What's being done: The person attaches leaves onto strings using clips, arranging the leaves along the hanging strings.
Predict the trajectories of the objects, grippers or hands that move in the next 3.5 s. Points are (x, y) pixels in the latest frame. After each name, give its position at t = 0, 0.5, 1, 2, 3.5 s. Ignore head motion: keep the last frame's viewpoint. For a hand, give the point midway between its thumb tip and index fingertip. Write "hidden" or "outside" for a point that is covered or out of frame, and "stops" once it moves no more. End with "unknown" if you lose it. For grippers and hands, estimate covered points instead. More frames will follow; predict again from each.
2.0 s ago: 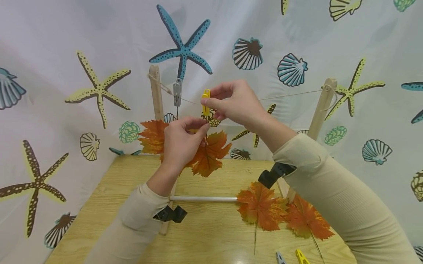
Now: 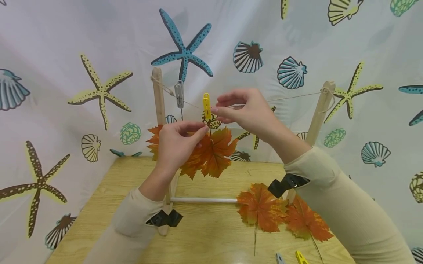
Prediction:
left hand: (196, 128) (197, 135) (200, 147) (206, 174) (223, 203)
right hand: (203, 109) (213, 124) (214, 145) (222, 174) (239, 201)

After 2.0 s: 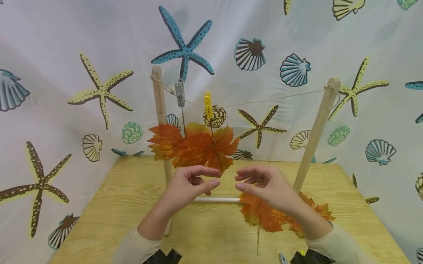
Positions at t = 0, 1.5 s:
left hand: (208, 174) (225, 203)
right hand: (223, 174) (242, 202)

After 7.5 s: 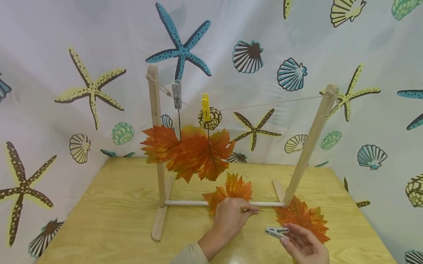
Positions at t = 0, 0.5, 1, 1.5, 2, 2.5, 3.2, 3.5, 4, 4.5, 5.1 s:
gray clothespin: (277, 232) (273, 224) (272, 216) (279, 214) (274, 207) (271, 193) (266, 183) (266, 171) (263, 148) (260, 133) (257, 121)
orange maple leaf: (229, 194) (222, 199) (231, 209) (236, 219) (237, 218) (237, 211) (237, 204) (237, 197) (237, 182) (237, 178) (238, 172)
left hand: (244, 202) (244, 199) (248, 195) (249, 194) (245, 185) (242, 178) (240, 166) (239, 160) (237, 149) (235, 145) (238, 137)
right hand: (266, 219) (261, 212) (261, 203) (263, 200) (258, 193) (254, 182) (248, 171) (248, 162) (245, 142) (243, 128) (240, 116)

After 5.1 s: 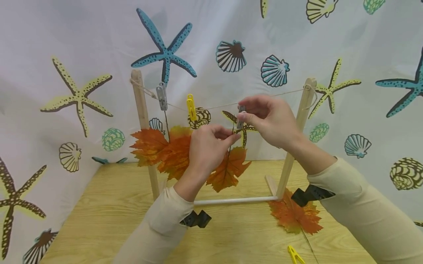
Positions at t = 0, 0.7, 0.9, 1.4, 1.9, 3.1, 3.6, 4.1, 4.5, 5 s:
gray clothespin: (241, 117) (238, 101) (238, 97) (234, 99) (231, 106) stops
orange maple leaf: (227, 169) (229, 161) (228, 160) (226, 159) (221, 155) (222, 155) (222, 156) (214, 150) stops
left hand: (224, 135) (224, 128) (223, 127) (222, 125) (220, 122) (220, 127) (217, 127) (215, 130) (215, 138) (215, 147)
right hand: (224, 114) (223, 98) (223, 94) (217, 95) (216, 101) (218, 104) (229, 101) (234, 110) (235, 129) (232, 150)

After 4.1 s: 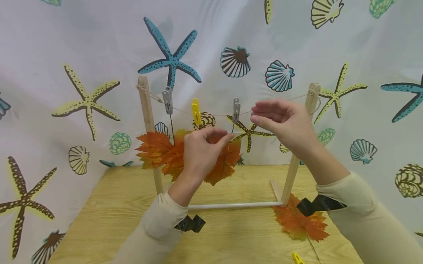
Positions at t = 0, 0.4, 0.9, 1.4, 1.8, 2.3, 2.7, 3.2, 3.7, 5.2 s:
left hand: (219, 134) (219, 142) (219, 151) (222, 160) (225, 168) (225, 176) (227, 180) (232, 187) (230, 193) (263, 225)
right hand: (238, 115) (239, 134) (236, 155) (237, 164) (238, 171) (238, 183) (237, 195) (240, 207) (244, 214) (277, 243)

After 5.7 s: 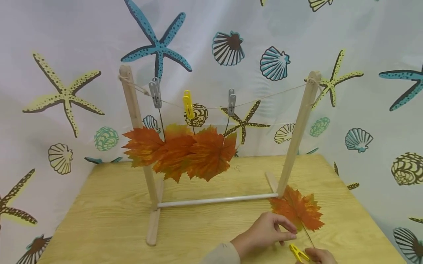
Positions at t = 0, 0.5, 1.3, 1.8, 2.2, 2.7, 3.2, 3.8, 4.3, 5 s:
yellow clothespin: (298, 254) (302, 255) (307, 249) (308, 246) (307, 243) (310, 240) (315, 239) (317, 239) (308, 236) (293, 231)
left hand: (277, 224) (289, 223) (290, 221) (290, 221) (287, 221) (285, 223) (281, 215) (282, 221) (276, 214) (269, 204)

